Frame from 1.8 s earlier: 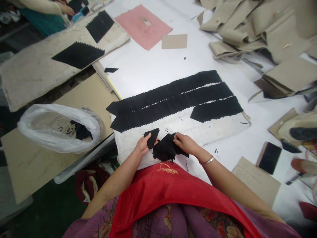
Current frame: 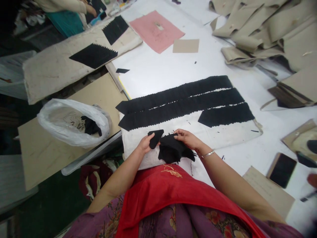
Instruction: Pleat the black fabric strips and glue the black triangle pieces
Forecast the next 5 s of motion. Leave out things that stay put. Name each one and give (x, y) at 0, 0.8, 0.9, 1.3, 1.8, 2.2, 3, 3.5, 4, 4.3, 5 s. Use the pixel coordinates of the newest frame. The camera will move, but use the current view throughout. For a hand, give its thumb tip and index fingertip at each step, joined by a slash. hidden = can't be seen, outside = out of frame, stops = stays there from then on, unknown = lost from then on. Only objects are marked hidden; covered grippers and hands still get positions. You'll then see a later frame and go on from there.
stack of black fabric triangles: (156, 138) (163, 141) (164, 141) (163, 137) (166, 139) (166, 139) (165, 135) (161, 133) (159, 135) (164, 138) (159, 138)
left hand: (154, 134)/(158, 135) (164, 138)/(167, 138) (164, 138)/(166, 138) (158, 129)/(167, 133) (166, 139)/(170, 138) (168, 141)/(171, 139) (156, 127)/(170, 131) (162, 134)/(164, 131) (159, 133)/(162, 133) (159, 130)/(168, 134) (160, 138)/(163, 137)
right hand: (174, 138)/(175, 136) (167, 132)/(165, 132) (169, 134)/(168, 134) (174, 142)/(170, 141) (171, 132)/(170, 132) (173, 131)/(173, 134) (176, 126)/(177, 130) (181, 127)/(181, 130) (177, 143)/(176, 144) (169, 137)/(170, 138) (178, 136)/(179, 136)

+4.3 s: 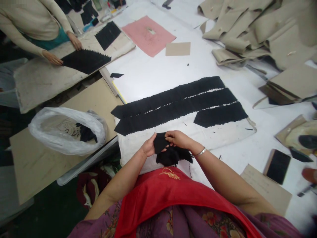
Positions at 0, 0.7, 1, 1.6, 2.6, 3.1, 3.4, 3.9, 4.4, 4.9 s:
stack of black fabric triangles: (160, 141) (156, 142) (152, 142) (154, 142) (160, 140) (157, 135) (163, 140) (165, 142) (189, 155) (220, 172)
single black fabric triangle: hidden hidden hidden hidden hidden hidden (179, 122) (177, 129) (174, 135) (174, 135)
left hand: (155, 133)/(164, 137) (157, 141)/(160, 140) (152, 141)/(156, 140) (155, 141)/(157, 139) (159, 136)/(162, 137) (156, 132)/(160, 132) (156, 131)/(166, 135) (157, 133)/(170, 139) (190, 166)/(191, 155) (219, 174)/(219, 171)
right hand: (166, 140)/(166, 141) (175, 138)/(175, 138) (177, 150)/(177, 145) (184, 138)/(183, 138) (182, 134)/(180, 136) (182, 134)/(181, 136) (183, 132)/(179, 128) (180, 138)/(178, 131) (199, 152)/(193, 149) (227, 178)/(222, 174)

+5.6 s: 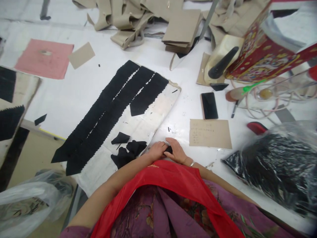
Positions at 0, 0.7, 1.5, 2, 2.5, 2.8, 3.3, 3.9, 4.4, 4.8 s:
stack of black fabric triangles: (168, 149) (165, 142) (139, 153) (137, 179) (139, 152) (147, 146) (147, 142) (139, 138) (159, 117) (166, 108)
left hand: (167, 153)/(168, 149) (166, 145)/(166, 143) (139, 156)/(140, 147) (128, 179)/(132, 170) (135, 157)/(138, 152) (147, 151)/(147, 145) (147, 148)/(146, 141) (140, 139)/(141, 135) (161, 119)/(159, 117) (169, 107)/(167, 105)
right hand: (165, 153)/(166, 140) (170, 142)/(167, 135) (139, 155)/(138, 150) (136, 167)/(136, 176) (143, 157)/(146, 154) (151, 149)/(153, 151) (151, 144)/(155, 146) (146, 136)/(149, 136) (159, 115)/(164, 117) (169, 103)/(170, 104)

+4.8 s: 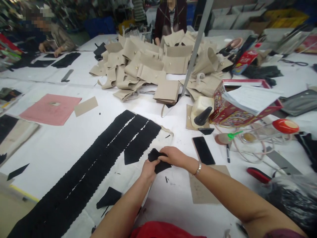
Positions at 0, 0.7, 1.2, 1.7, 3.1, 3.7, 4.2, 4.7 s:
stack of black fabric triangles: (158, 159) (162, 147) (166, 143) (165, 138) stops
left hand: (162, 160)/(160, 157) (160, 148)/(159, 144) (167, 144)/(165, 142) (167, 138)/(164, 136) stops
right hand: (161, 154)/(162, 154) (184, 127)/(181, 124) (169, 140)/(171, 139) (170, 133)/(169, 134) (175, 128)/(176, 130) (177, 136)/(177, 137) (174, 135)/(176, 139) (174, 137)/(175, 141)

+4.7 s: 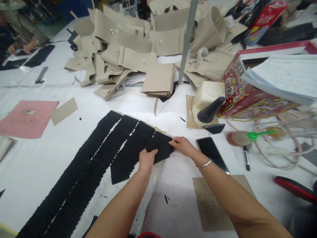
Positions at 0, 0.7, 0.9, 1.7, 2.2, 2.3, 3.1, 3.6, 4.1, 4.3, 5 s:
left hand: (159, 149)/(156, 146) (158, 150)/(156, 147) (158, 150)/(156, 146) (156, 153)/(153, 150) (156, 156)/(154, 149) (156, 156)/(155, 150) (155, 153)/(153, 149) (156, 153)/(154, 150) (155, 155)/(153, 151) stops
right hand: (170, 142)/(173, 147) (170, 142)/(174, 147) (170, 140)/(173, 139) (166, 141)/(166, 140) (161, 150)/(165, 149) (161, 150)/(164, 149) (166, 146)/(167, 147) (166, 144)/(169, 147) (165, 142)/(169, 147) (162, 141)/(168, 145) (158, 141)/(164, 140)

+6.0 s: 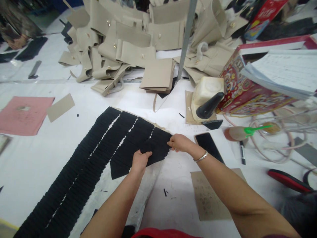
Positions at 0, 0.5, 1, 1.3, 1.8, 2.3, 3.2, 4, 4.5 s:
right hand: (168, 144)/(172, 149) (168, 143)/(172, 144) (168, 143)/(172, 143) (168, 143)/(172, 143) (162, 143)/(166, 142) (162, 143)/(166, 142) (160, 146)/(161, 145) (159, 146)/(160, 145) (158, 145)/(158, 145)

